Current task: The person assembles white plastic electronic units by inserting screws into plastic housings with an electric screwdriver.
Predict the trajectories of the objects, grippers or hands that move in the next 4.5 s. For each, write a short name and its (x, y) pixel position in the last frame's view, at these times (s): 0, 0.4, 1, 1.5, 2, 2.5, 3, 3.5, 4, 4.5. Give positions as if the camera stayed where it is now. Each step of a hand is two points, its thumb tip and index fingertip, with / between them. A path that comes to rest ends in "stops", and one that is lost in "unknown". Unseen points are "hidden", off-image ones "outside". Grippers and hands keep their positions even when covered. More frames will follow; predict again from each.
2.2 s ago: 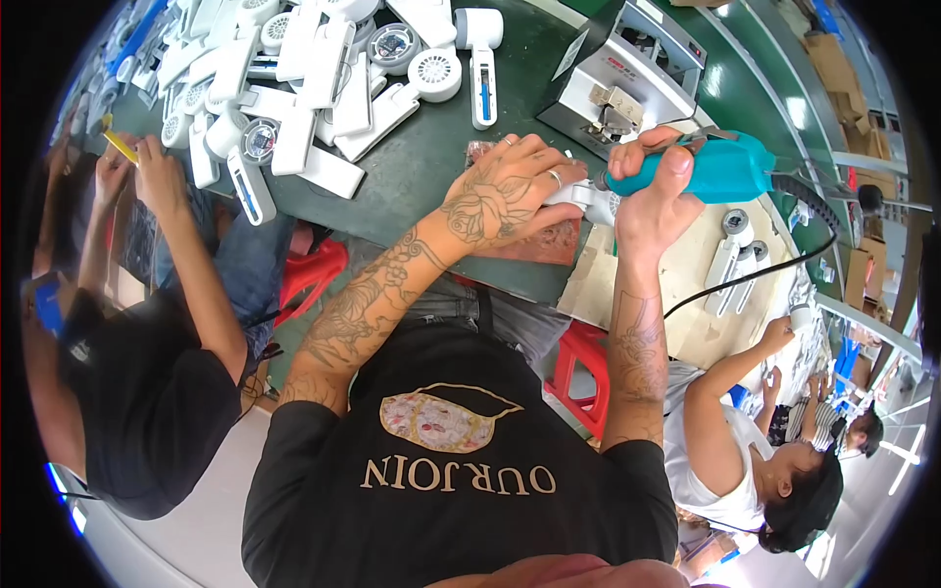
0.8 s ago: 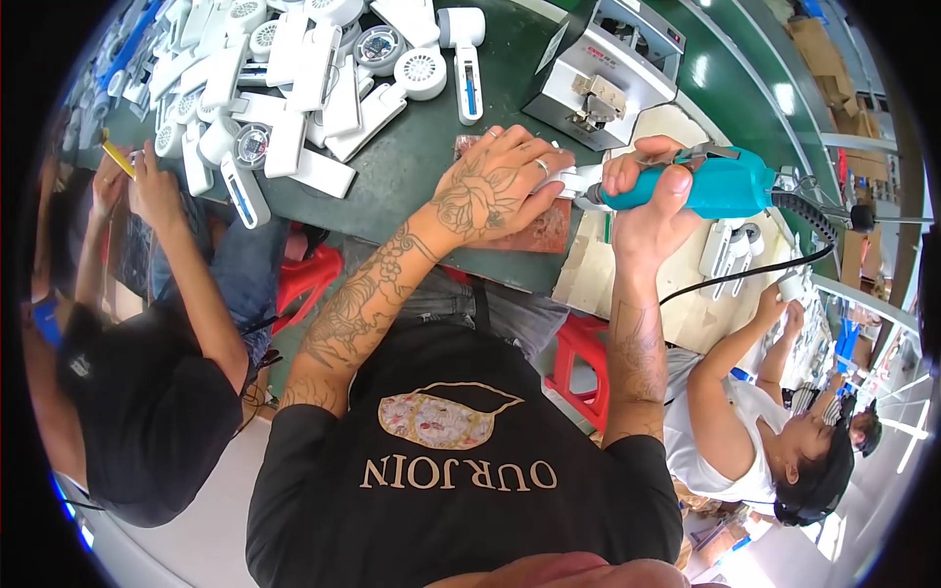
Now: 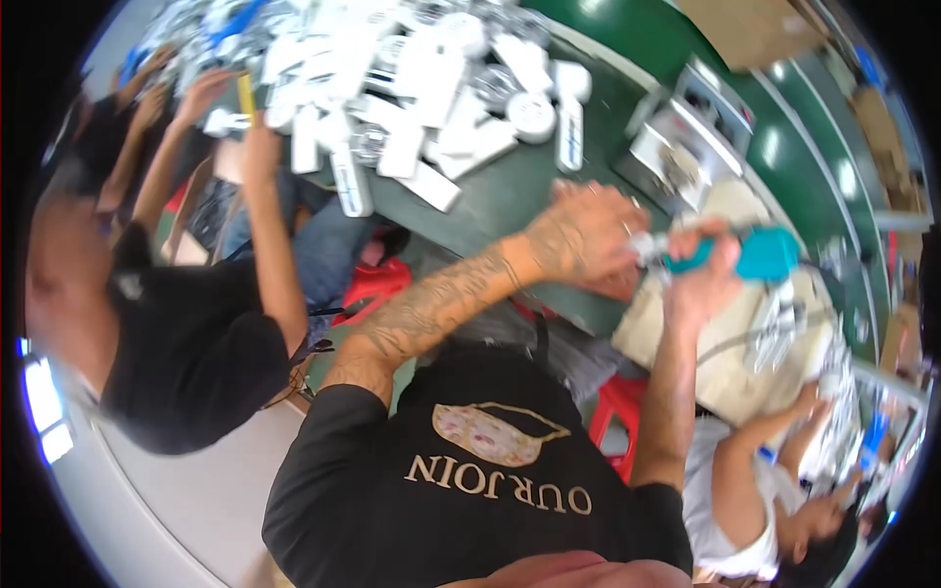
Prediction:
teal electric screwdriver: (735, 254) (733, 354) (731, 384) (737, 410) (725, 355) (790, 295) (751, 166) (747, 221) (736, 211) (756, 175)
white handheld fan: (635, 245) (410, 43) hidden hidden hidden hidden hidden hidden hidden hidden
white handheld fan: (766, 323) (766, 323) (766, 323) (726, 251) (651, 263) (646, 247) (634, 251) stops
left hand: (628, 251)/(635, 230) (405, 72)/(388, 49) (732, 269)/(729, 244) (725, 264)/(719, 219) (627, 267)/(642, 247) (629, 255)/(633, 238) (626, 244)/(626, 229) stops
right hand: (730, 235)/(701, 226) (742, 372)/(711, 314) (705, 374)/(707, 343) (713, 402)/(720, 369) (706, 352)/(698, 314) (815, 309)/(759, 245) (730, 133)/(711, 143) (735, 189)/(706, 188) (719, 183)/(693, 196) (736, 141)/(717, 143)

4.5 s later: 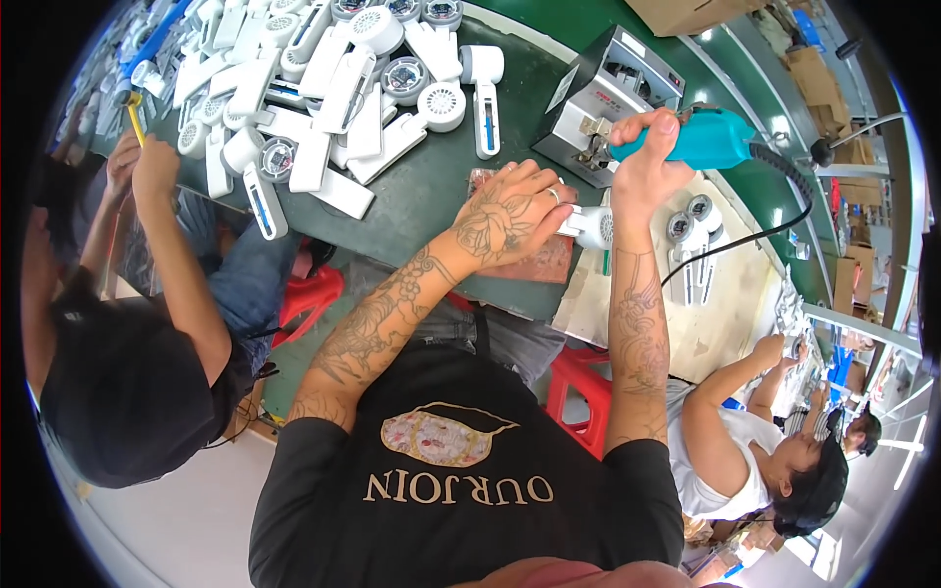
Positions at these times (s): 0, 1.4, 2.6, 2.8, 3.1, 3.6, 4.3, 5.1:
teal electric screwdriver: (688, 141) (688, 261) (675, 325) (690, 344) (696, 371) (678, 305) (720, 165) (685, 181)
white handheld fan: (678, 254) (678, 254) (678, 254) (678, 254) (674, 241) (597, 219) (571, 227) (568, 216)
left hand: (564, 216)/(563, 204) (552, 246)/(563, 218) (347, 15)/outside (662, 240)/(640, 219) (682, 295)/(683, 261) (574, 228)/(586, 200) (562, 238)/(572, 205) (563, 233)/(570, 194)
right hand: (666, 111)/(647, 113) (689, 248)/(650, 218) (655, 334)/(639, 288) (673, 351)/(653, 304) (679, 382)/(664, 329) (661, 310)/(644, 269) (720, 137)/(677, 132) (668, 158)/(638, 147)

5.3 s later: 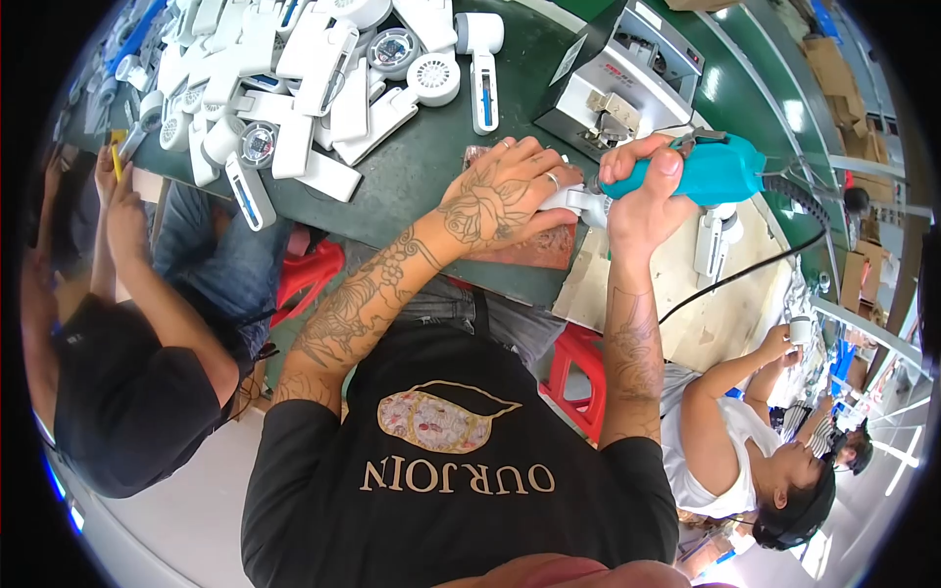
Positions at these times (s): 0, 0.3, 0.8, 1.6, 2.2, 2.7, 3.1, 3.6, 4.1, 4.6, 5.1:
teal electric screwdriver: (690, 172) (687, 161) (706, 125) (688, 203) (765, 229) (729, 219) (699, 196) (701, 195) (721, 209) (710, 201) (722, 216)
white handheld fan: (569, 201) (570, 196) (578, 198) (570, 186) (579, 224) (582, 229) (577, 229) (583, 230) (488, 92) (190, 38) hidden
left hand: (570, 218)/(577, 177) (570, 215)/(569, 174) (560, 200)/(574, 176) (554, 195)/(567, 169) (570, 234)/(577, 208) (569, 239)/(596, 197) (563, 238)/(600, 190) (562, 239)/(591, 187) (468, 130)/(448, 88) (230, 28)/(201, 14) (664, 168)/(660, 137)
right hand: (664, 142)/(640, 136) (660, 133)/(642, 132) (686, 91)/(665, 87) (662, 187)/(638, 175) (789, 215)/(763, 180) (730, 205)/(723, 178) (696, 165)/(683, 157) (686, 153)/(681, 138) (717, 184)/(716, 158) (709, 187)/(702, 156) (709, 201)/(705, 181)

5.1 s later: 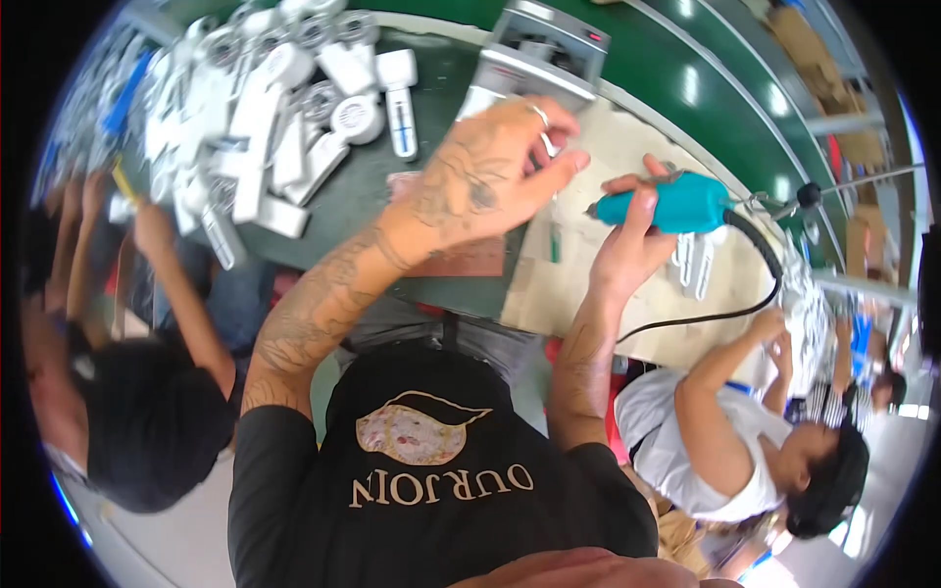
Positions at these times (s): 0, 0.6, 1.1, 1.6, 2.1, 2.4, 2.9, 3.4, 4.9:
teal electric screwdriver: (665, 204) (704, 357) (664, 297) (623, 98) (619, 145) (598, 154) (589, 136) (585, 100) (610, 180)
white handheld fan: (685, 260) (689, 228) (514, 219) (501, 215) (507, 206) (503, 209) (501, 210) (498, 202) (495, 195)
left hand: (574, 163)/(567, 133) (683, 238)/(669, 218) (504, 231)/(506, 209) (507, 229)/(509, 199) (510, 225)/(508, 187) (510, 227)/(505, 192) (506, 227)/(508, 187) (498, 212)/(501, 190) (494, 207)/(500, 181)
right hand: (644, 190)/(643, 172) (695, 339)/(701, 310) (684, 318)/(631, 255) (598, 70)/(576, 72) (594, 119)/(568, 116) (570, 134)/(558, 132) (561, 113)/(549, 130) (550, 80)/(545, 94) (571, 163)/(560, 165)

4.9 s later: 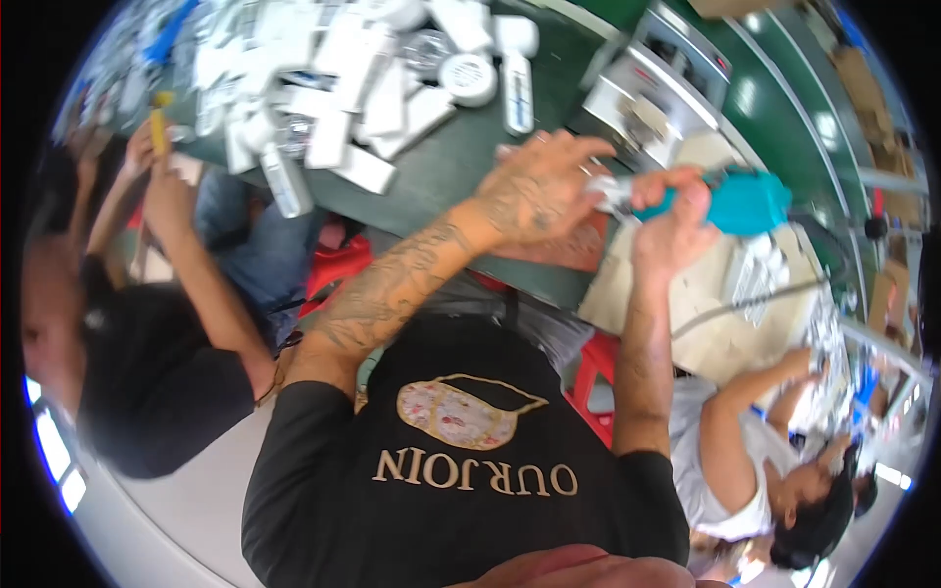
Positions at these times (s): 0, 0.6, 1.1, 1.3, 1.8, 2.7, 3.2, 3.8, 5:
teal electric screwdriver: (720, 204) (783, 256) (751, 348) (743, 385) (743, 374) (727, 215) (727, 219) (725, 216) (732, 177)
white handheld fan: (603, 190) (270, 15) hidden hidden hidden hidden hidden hidden hidden
white handheld fan: (740, 272) (740, 272) (740, 272) (740, 272) (731, 243) (602, 217) (603, 215) (602, 218) (605, 201)
left hand: (593, 200)/(602, 175) (276, 49)/(249, 26) (617, 81)/(616, 61) (756, 292)/(738, 257) (725, 252)/(726, 230) (597, 222)/(604, 192) (598, 222)/(605, 192) (600, 224)/(599, 199) (603, 221)/(601, 182)
right hand: (693, 181)/(672, 175) (797, 240)/(780, 218) (742, 346)/(735, 303) (734, 386)/(729, 340) (735, 377)/(728, 331) (734, 215)/(685, 151) (726, 215)/(682, 149) (729, 217)/(681, 148) (718, 153)/(685, 132)

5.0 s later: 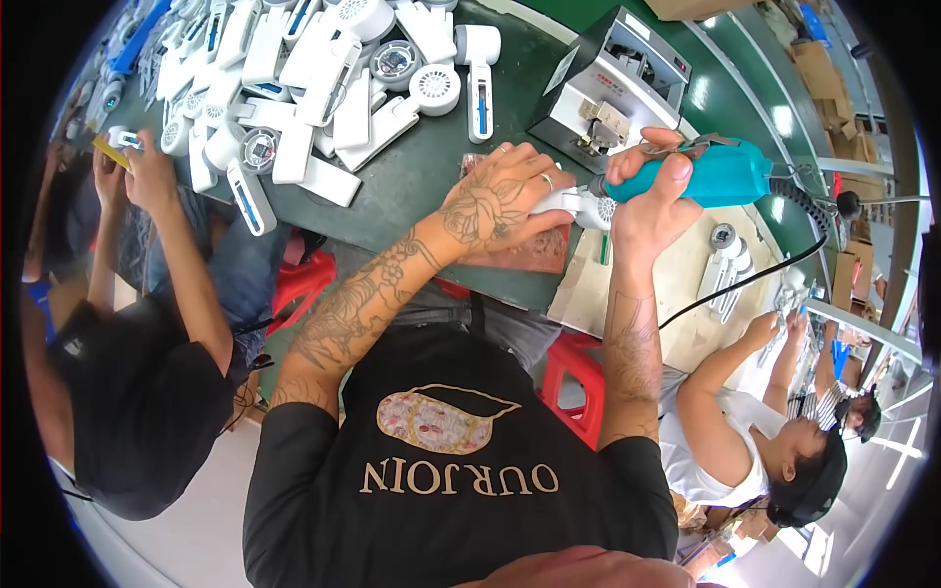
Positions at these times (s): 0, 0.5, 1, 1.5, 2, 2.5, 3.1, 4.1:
teal electric screwdriver: (694, 175) (676, 173) (705, 135) (701, 201) (678, 203) (712, 277) (694, 318) (692, 357)
white handheld fan: (568, 203) (564, 199) (568, 206) (572, 202) (574, 201) (571, 253) (158, 24) hidden
white handheld fan: (716, 265) (716, 265) (716, 265) (716, 265) (716, 265) hidden hidden (691, 231)
left hand: (567, 223)/(562, 184) (566, 222)/(562, 185) (557, 210)/(560, 187) (559, 207)/(566, 184) (555, 205)/(570, 182) (553, 258)/(559, 236) (167, 28)/(142, 29) (695, 246)/(695, 226)
right hand: (681, 154)/(646, 133) (659, 156)/(632, 155) (691, 104)/(662, 99) (690, 177)/(656, 156) (662, 193)/(633, 181) (736, 284)/(692, 235) (690, 333)/(663, 280) (671, 357)/(667, 323)

